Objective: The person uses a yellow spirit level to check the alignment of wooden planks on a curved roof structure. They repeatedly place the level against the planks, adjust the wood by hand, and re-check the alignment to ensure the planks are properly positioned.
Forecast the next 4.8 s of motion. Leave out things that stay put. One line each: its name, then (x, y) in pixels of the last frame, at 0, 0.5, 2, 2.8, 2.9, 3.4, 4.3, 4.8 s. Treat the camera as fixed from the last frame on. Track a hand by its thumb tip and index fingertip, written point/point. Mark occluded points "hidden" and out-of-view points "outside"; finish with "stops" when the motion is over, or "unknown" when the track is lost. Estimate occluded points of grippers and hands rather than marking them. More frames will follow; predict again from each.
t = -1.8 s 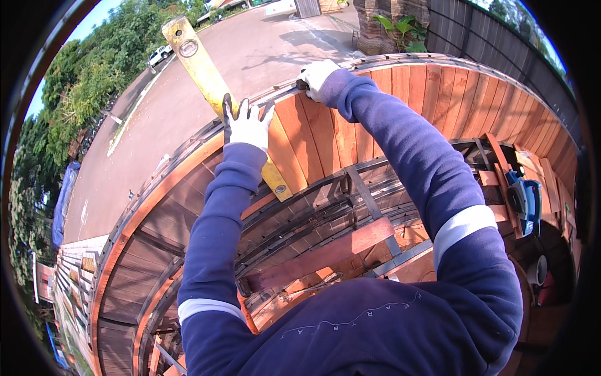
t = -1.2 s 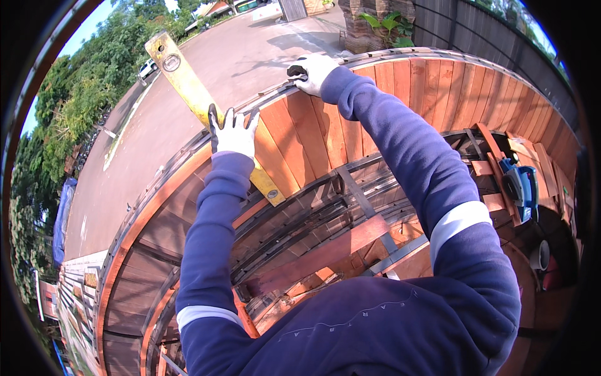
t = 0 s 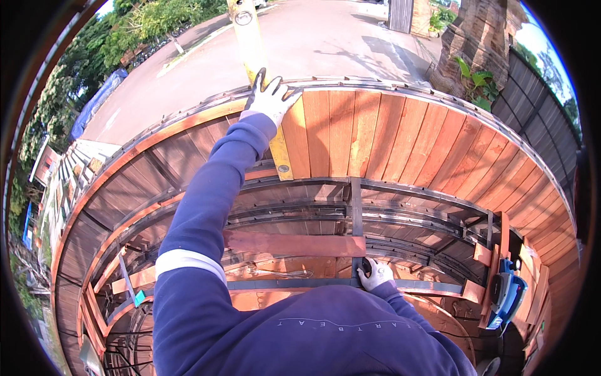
left hand: (279, 107)/(299, 89) (281, 108)/(301, 88) (277, 113)/(257, 90) stops
right hand: (359, 271)/(367, 259) (359, 270)/(367, 257) (365, 266)/(375, 261) (368, 268)/(377, 262) (368, 269)/(376, 262) (371, 267)/(384, 256) (299, 111)/(295, 89) (303, 103)/(301, 78)

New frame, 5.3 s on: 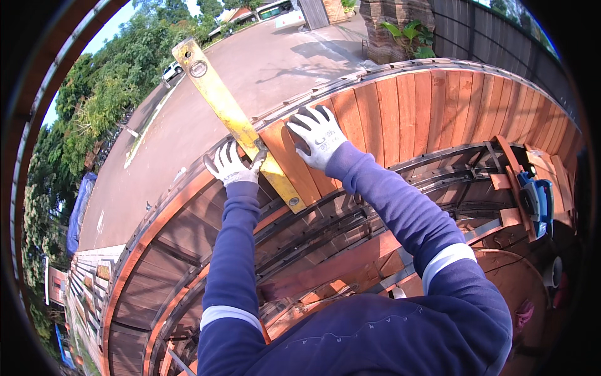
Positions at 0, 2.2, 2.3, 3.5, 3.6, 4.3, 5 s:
yellow spirit level: (251, 142) (254, 139) (255, 140) (250, 142) (249, 142) (243, 144) (284, 274)
left hand: (262, 156)/(233, 143) (263, 155)/(238, 141) (262, 155)/(237, 141) (259, 154)/(234, 142) (259, 154)/(234, 142) (241, 143)/(231, 144) (263, 277)/(255, 267)
right hand: (299, 146)/(289, 123) (293, 122)/(283, 101) (295, 122)/(285, 102) (295, 123)/(278, 121) (295, 123)/(278, 120) (379, 234)/(381, 212) (361, 290)/(348, 259)

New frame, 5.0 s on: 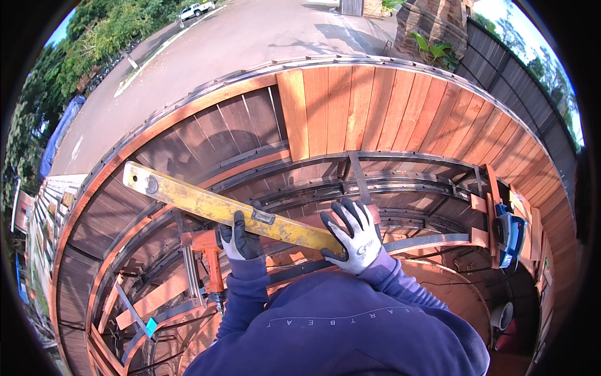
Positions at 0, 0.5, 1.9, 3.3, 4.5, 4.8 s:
yellow spirit level: (254, 220) (327, 220) (341, 211) (348, 220) stops
left hand: (235, 214)/(228, 203) (328, 223)/(328, 217) (330, 249)/(319, 250) (337, 266)/(328, 252) (330, 267)/(321, 255) (338, 265)/(330, 250)
right hand: (330, 252)/(327, 215) (367, 262)/(368, 228) (391, 246)/(392, 216) (495, 275)/(508, 271) (513, 201)/(515, 199) (544, 171)/(547, 163)

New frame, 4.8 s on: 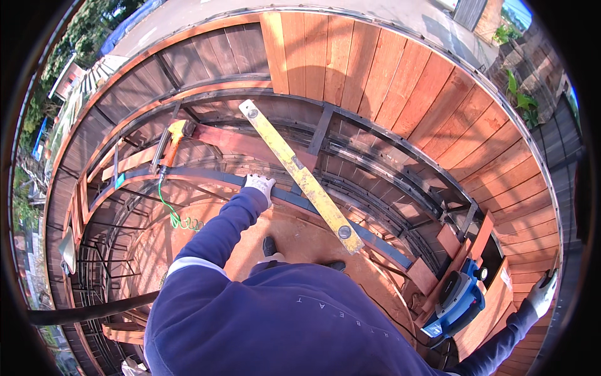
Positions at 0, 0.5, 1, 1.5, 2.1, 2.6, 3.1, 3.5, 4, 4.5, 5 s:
reddish-brown wooden plank: (528, 284) (301, 42) (254, 53) (268, 54) (267, 54) (270, 54) (270, 55) (270, 55) (276, 62) (226, 44) (248, 81)
left hand: (268, 199)/(271, 184) (247, 82)/(251, 54) (263, 56)/(266, 50) (276, 55)/(280, 49) (276, 55)/(280, 51) (279, 63)/(283, 58) (279, 66)/(284, 61) (278, 66)/(282, 62) (267, 67)/(270, 60) (224, 50)/(225, 44) (227, 95)/(235, 85)
right hand: (547, 276)/(556, 270) (328, 40)/(323, 15) (256, 27)/(254, 10) (277, 27)/(278, 11) (280, 23)/(278, 11) (280, 24)/(276, 7) (280, 25)/(279, 8) (280, 27)/(278, 8) (272, 60)/(282, 40) (258, 130)/(272, 113) (246, 94)/(252, 79)

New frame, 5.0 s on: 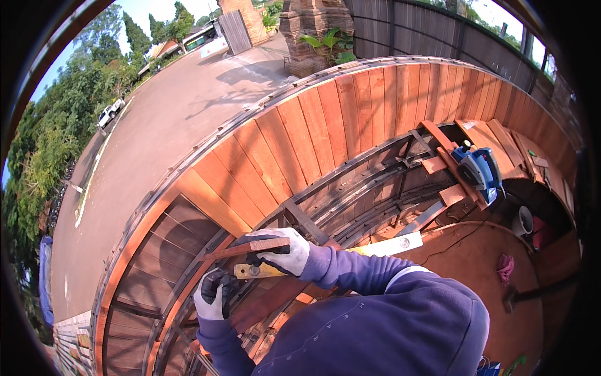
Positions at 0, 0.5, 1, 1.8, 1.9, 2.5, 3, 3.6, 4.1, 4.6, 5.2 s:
reddish-brown wooden plank: (244, 249) (191, 237) (202, 221) (202, 220) (203, 220) (201, 226) (190, 238) (203, 220) stops
left hand: (230, 281)/(223, 267) (200, 242)/(194, 238) (207, 222)/(202, 216) (197, 206)/(191, 202) (197, 206)/(193, 201) (197, 216)/(191, 215) (171, 224)/(166, 222) (185, 209)/(180, 205) (198, 214)/(193, 208) (219, 229)/(213, 223) (224, 238)/(213, 232)
right hand: (258, 260)/(245, 245) (277, 242)/(263, 220) (301, 240)/(293, 223) (197, 182)/(181, 163) (197, 181)/(183, 166) (194, 179)/(185, 167) (194, 180)/(185, 167) (194, 181)/(184, 167) (195, 181)/(185, 166) (196, 182)/(183, 165) (199, 179)/(188, 163)

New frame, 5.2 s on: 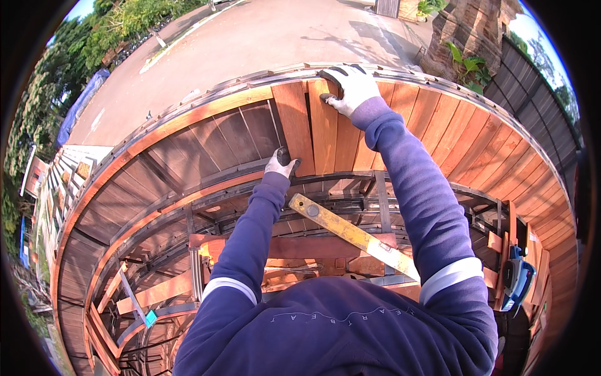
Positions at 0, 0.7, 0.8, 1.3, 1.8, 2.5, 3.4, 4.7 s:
reddish-brown wooden plank: (297, 132) (279, 130) (288, 132) (302, 133) stops
left hand: (299, 160)/(293, 147) (278, 138)/(277, 126) (284, 140)/(284, 128) (298, 140)/(298, 128) (299, 141)/(300, 130) (300, 158)/(295, 146) (301, 155)/(298, 144) (303, 95)/(292, 67)

